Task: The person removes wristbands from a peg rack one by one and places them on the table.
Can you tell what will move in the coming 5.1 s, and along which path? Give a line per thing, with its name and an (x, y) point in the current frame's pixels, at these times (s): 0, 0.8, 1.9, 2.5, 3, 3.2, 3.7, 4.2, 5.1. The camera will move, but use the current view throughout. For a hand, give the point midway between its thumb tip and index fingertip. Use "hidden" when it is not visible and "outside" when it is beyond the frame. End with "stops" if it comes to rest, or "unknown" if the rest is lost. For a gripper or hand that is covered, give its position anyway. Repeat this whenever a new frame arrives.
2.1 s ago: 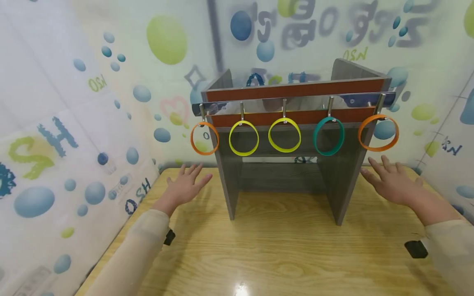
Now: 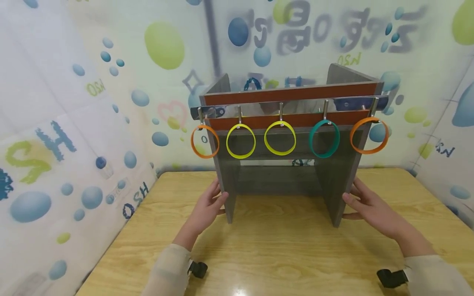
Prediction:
orange wristband: (370, 136) (370, 136) (371, 135) (370, 137) (381, 122) (370, 131) (302, 177) (254, 211) (232, 230)
right hand: (339, 181) (340, 182) (354, 163) (370, 154) (386, 138) (381, 144) (312, 181) (261, 212) (237, 233)

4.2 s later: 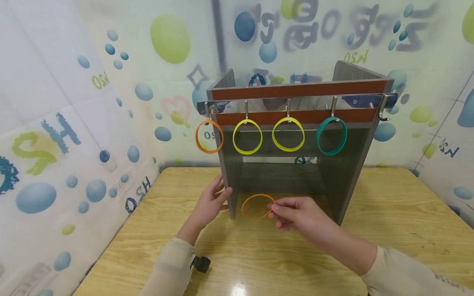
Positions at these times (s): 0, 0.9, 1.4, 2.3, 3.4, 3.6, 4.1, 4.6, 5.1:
orange wristband: (258, 207) (236, 226) (235, 232) (236, 235) stops
right hand: (265, 209) (240, 230) (240, 234) (240, 239) (271, 193) (293, 174) (322, 155) (330, 150) (334, 145)

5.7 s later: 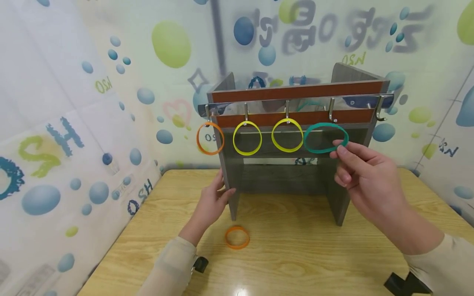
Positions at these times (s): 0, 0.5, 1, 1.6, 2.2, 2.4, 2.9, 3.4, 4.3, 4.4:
teal wristband: (326, 138) (299, 172) (291, 184) (282, 202) (275, 220) (271, 229) (263, 238) stops
right hand: (332, 148) (307, 174) (297, 186) (288, 203) (280, 227) (277, 232) (269, 241) (261, 240) (269, 237) (270, 236)

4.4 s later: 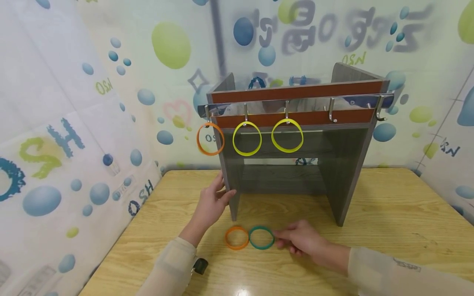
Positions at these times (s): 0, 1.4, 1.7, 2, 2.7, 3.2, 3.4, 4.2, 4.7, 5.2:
yellow wristband: (287, 136) (287, 136) (286, 136) (287, 136) (286, 131) (287, 131) (289, 135) (292, 152) (296, 169) (295, 193)
right hand: (271, 237) (288, 154) (286, 152) (286, 151) (291, 140) (292, 140) (294, 143) (299, 158) (302, 174) (300, 194)

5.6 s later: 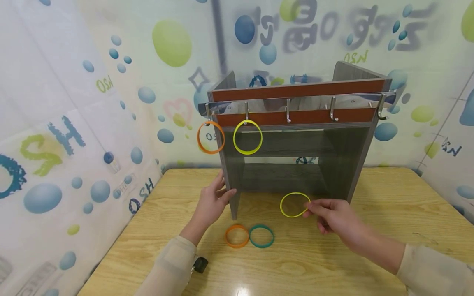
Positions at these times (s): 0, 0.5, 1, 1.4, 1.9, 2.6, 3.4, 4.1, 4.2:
yellow wristband: (295, 205) (296, 214) (297, 220) (295, 228) (289, 233) (285, 234) (280, 234) stops
right hand: (300, 208) (301, 217) (302, 225) (300, 232) (295, 237) (289, 238) (284, 238) stops

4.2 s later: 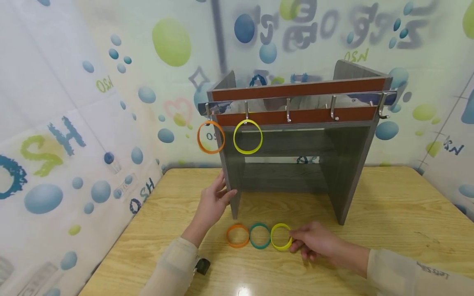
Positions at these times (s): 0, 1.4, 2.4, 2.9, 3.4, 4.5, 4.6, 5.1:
yellow wristband: (248, 137) (248, 137) (248, 137) (248, 137) (248, 138) (258, 154) (260, 159) (303, 182)
right hand: (285, 240) (288, 222) (256, 165) (243, 153) (243, 154) (252, 168) (256, 173) (296, 192)

